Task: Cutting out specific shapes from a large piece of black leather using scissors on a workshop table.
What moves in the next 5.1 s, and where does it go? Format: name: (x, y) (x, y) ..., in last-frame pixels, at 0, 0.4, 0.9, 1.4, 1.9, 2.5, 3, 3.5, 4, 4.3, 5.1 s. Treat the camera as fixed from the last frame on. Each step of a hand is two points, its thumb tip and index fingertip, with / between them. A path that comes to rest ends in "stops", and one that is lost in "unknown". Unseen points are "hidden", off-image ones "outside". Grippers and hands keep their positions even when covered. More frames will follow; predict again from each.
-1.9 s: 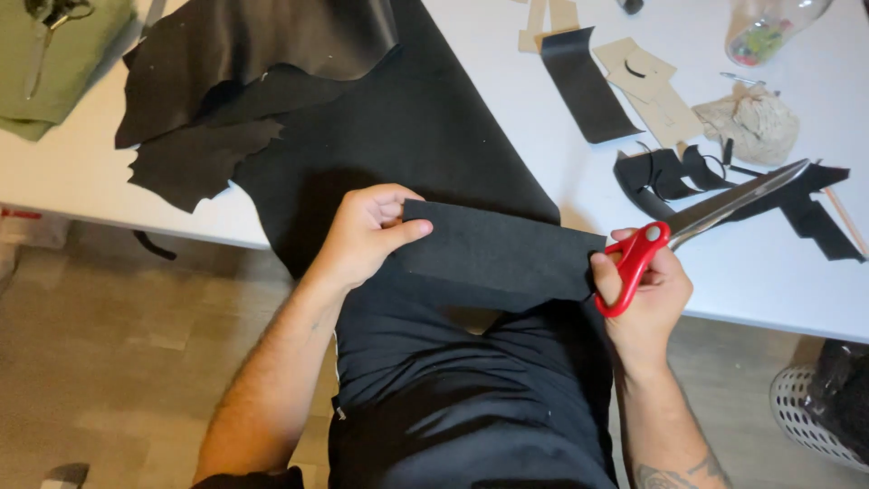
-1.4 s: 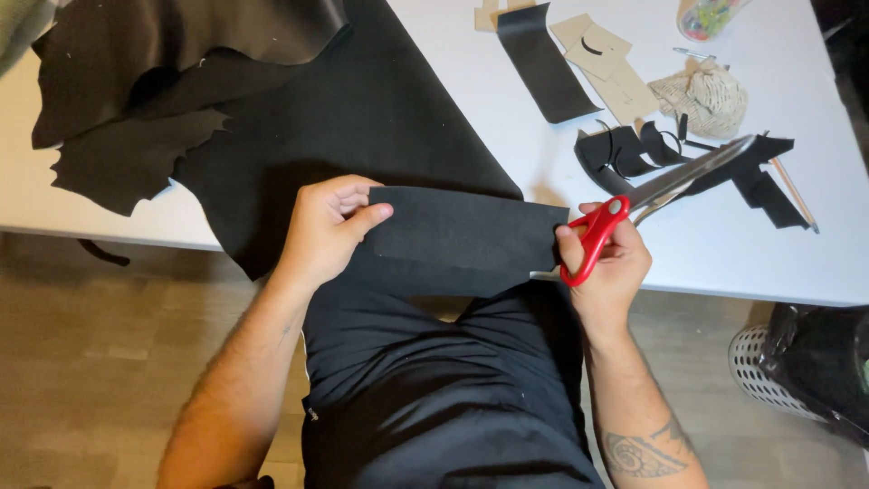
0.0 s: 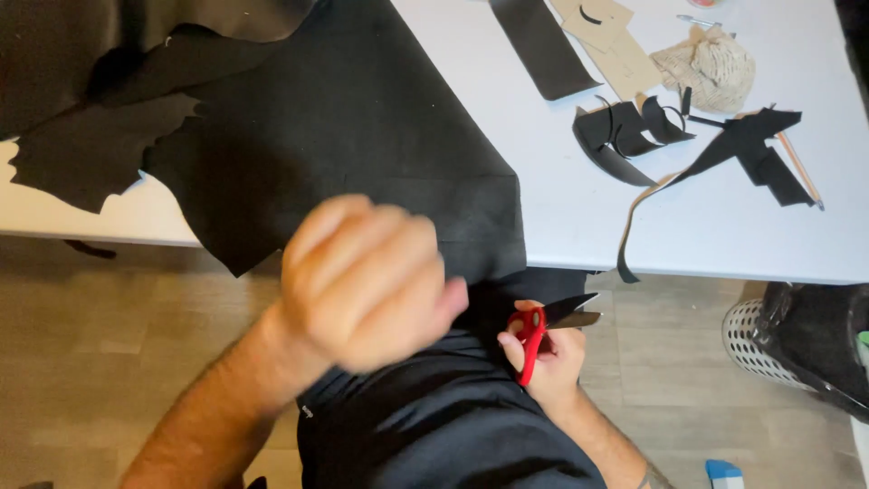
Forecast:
red-handled scissors: (542, 323) (547, 322) (557, 327) (601, 265) (613, 231) (502, 297) (497, 296) (498, 306) (511, 308) (516, 315) (587, 325)
rectangular black leather piece: (441, 212) (449, 217) (620, 123) (602, 94) stops
left hand: (463, 288)/(427, 278) (406, 255)/(418, 184) (562, 138)/(609, 79) (499, 223)/(508, 205) (457, 280)/(469, 260) (494, 356)/(483, 276) (496, 364)/(472, 275) (494, 381)/(489, 295) (498, 389)/(493, 300) (436, 304)/(403, 221) (336, 293)/(328, 274)
right hand: (502, 334)/(516, 313) (506, 344)/(521, 303) (516, 338)/(532, 306) (550, 314)/(544, 290) (557, 283)/(571, 229) (471, 334)/(478, 318) (471, 335)/(480, 319) (510, 324)/(512, 279) (475, 352)/(483, 326) (483, 350)/(490, 306) (536, 349)/(553, 309)

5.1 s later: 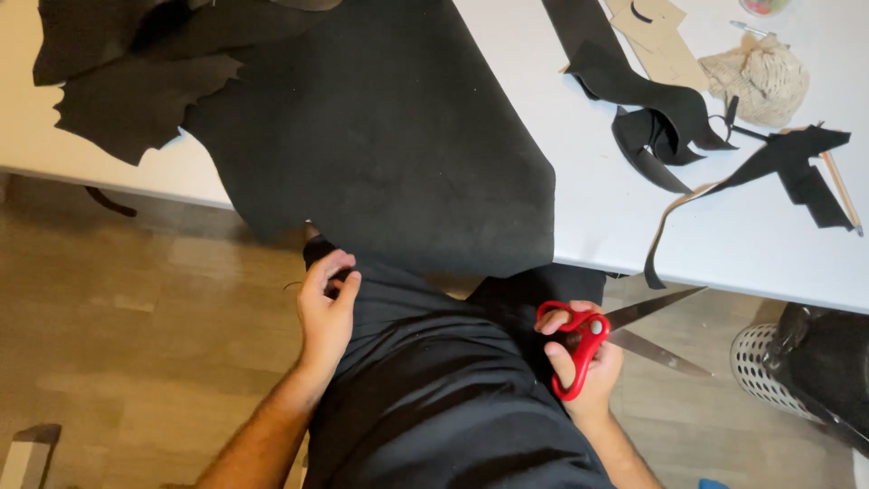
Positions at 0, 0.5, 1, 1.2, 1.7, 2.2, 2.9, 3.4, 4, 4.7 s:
red-handled scissors: (606, 327) (605, 257) (599, 266) (589, 285) (569, 405) (530, 367) (585, 394) (642, 123) (599, 289) (559, 319)
large black leather sheet: (380, 129) (388, 155) (379, 166) (379, 167) (384, 168) (404, 152) (376, 142) (364, 149) (392, 133) (401, 143)
left hand: (353, 274)/(347, 255) (393, 291)/(399, 265) (419, 334)/(449, 300) (434, 325)/(433, 292) (439, 301)/(419, 267) (459, 288)/(412, 227) (439, 313)/(396, 258) (431, 345)/(414, 342) (435, 237)/(373, 147) (414, 254)/(383, 189)
right hand: (552, 346)/(571, 308) (558, 263)/(605, 237) (553, 276)/(600, 245) (542, 313)/(579, 263) (586, 459)/(569, 434) (536, 418)/(508, 388) (619, 461)/(577, 426) (641, 202)/(625, 148) (618, 359)/(577, 288) (576, 386)/(552, 314)

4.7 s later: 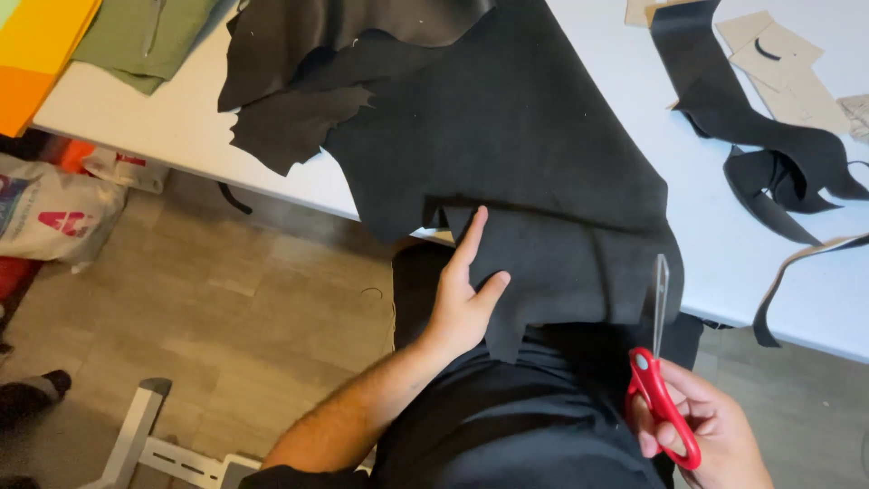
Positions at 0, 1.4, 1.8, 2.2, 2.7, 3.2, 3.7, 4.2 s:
red-handled scissors: (649, 361) (631, 396) (656, 407) (640, 423) (612, 392) (632, 410) (615, 400) (611, 407)
large black leather sheet: (516, 170) (508, 174) (504, 166) (507, 170) (515, 184) (516, 188) (508, 198) (508, 209)
left hand: (503, 274)/(482, 209) (530, 321)/(513, 269) (537, 313)/(517, 256) (540, 305)/(515, 239) (549, 322)/(508, 245) (555, 327)/(509, 250) (548, 332)/(508, 259) (544, 336)/(503, 264)
right hand: (663, 436)/(641, 355) (633, 461)/(605, 394) (668, 475)/(625, 416) (649, 486)/(627, 446) (626, 444)/(581, 392) (643, 465)/(616, 439) (611, 453)/(597, 413) (605, 445)/(606, 433)

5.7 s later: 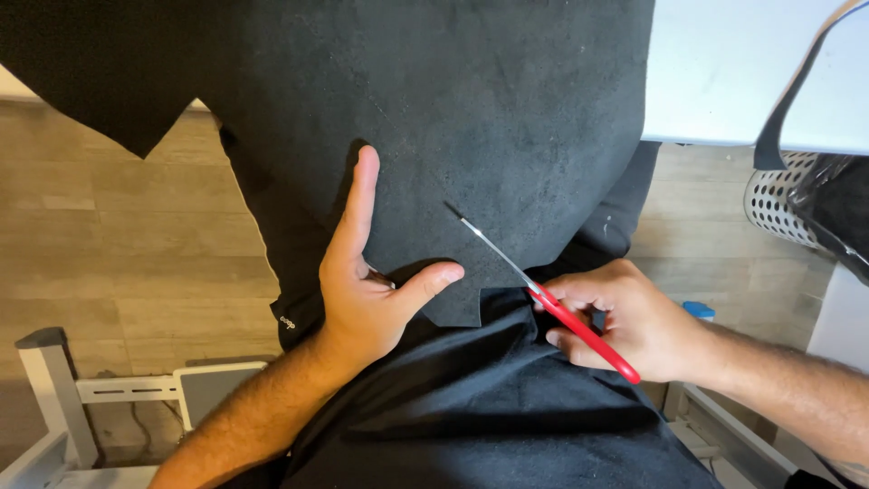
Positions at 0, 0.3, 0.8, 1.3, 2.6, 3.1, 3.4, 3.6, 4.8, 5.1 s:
red-handled scissors: (540, 292) (537, 292) (541, 296) (537, 298) (524, 286) (521, 282) (509, 270) (507, 270) (496, 258) (494, 249)
large black leather sheet: (380, 75) (382, 86) (382, 91) (385, 96) (386, 97) (383, 97) (378, 96) (379, 96) (381, 97) (375, 92)
left hand: (457, 261)/(365, 160) (453, 263)/(365, 162) (454, 267)/(349, 170) (454, 274)/(350, 173) (453, 279)/(347, 173) (455, 283)/(349, 177) (454, 285)/(355, 180) (453, 285)/(357, 179) (452, 288)/(360, 184) (387, 231)/(294, 154)
right hand: (544, 334)/(541, 326) (543, 333)/(531, 327) (549, 342)/(551, 335) (534, 335)/(553, 336) (527, 328)/(535, 330) (525, 330)/(535, 330) (507, 317)/(494, 308) (509, 314)/(507, 315) (500, 299)/(520, 306) (494, 288)/(529, 294)

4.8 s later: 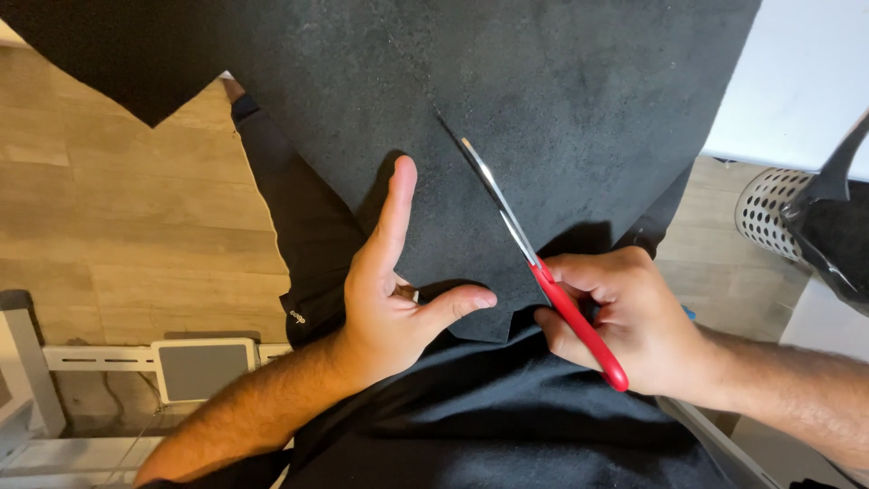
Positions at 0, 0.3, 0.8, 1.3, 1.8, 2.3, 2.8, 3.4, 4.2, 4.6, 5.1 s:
red-handled scissors: (538, 266) (536, 256) (535, 253) (527, 241) (524, 240) (513, 227) (505, 217) (503, 232) (493, 210) stops
large black leather sheet: (434, 79) (438, 74) (432, 72) (430, 65) (431, 66) (428, 57) (424, 53) (422, 51) (425, 43) (421, 47) (418, 46)
left hand: (490, 294)/(400, 175) (437, 234)/(334, 135) (451, 202)/(373, 121) (451, 203)/(381, 130) (450, 209)/(381, 140) (452, 210)/(383, 138) (449, 216)/(381, 146) (446, 219)/(377, 148) (380, 167)/(386, 161) (382, 168)/(383, 151) (382, 171)/(378, 150)
right hand: (539, 310)/(562, 319) (532, 297)/(572, 307) (531, 309)/(531, 302) (524, 284)/(543, 290) (526, 290)/(526, 292) (528, 272)/(543, 281) (512, 275)/(516, 273) (518, 281)/(528, 287) (466, 271)/(476, 257) (484, 269)/(493, 260) (481, 277)/(495, 268)

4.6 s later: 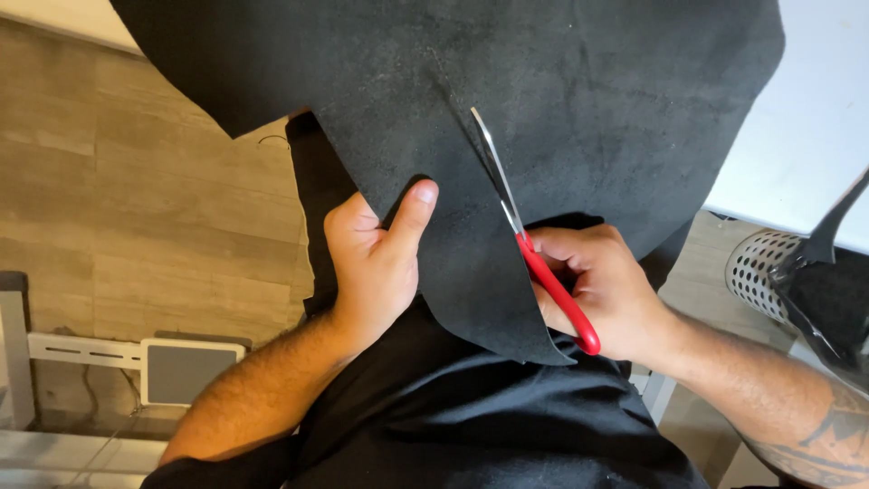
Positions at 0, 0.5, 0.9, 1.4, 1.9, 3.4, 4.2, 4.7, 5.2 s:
red-handled scissors: (523, 238) (520, 239) (510, 217) (513, 229) (538, 282) (524, 280) (515, 260) (513, 264) (506, 242)
large black leather sheet: (472, 88) (469, 87) (462, 82) (458, 85) (474, 124) (467, 125) (464, 123) stops
left hand: (423, 188)/(426, 173) (422, 190)/(421, 172) (426, 196)/(426, 180) (429, 201)/(430, 195) (465, 266)/(464, 256) (448, 240)/(445, 251) (446, 247)/(446, 251) (447, 249)/(446, 250) (446, 251)/(444, 257)
right hand: (507, 288)/(515, 280) (503, 295)/(516, 288) (506, 292)/(499, 276) (515, 281)/(517, 284) (529, 313)/(533, 321) (523, 321)/(512, 326) (518, 313)/(500, 310) (497, 304)/(516, 320) (519, 297)/(511, 303)

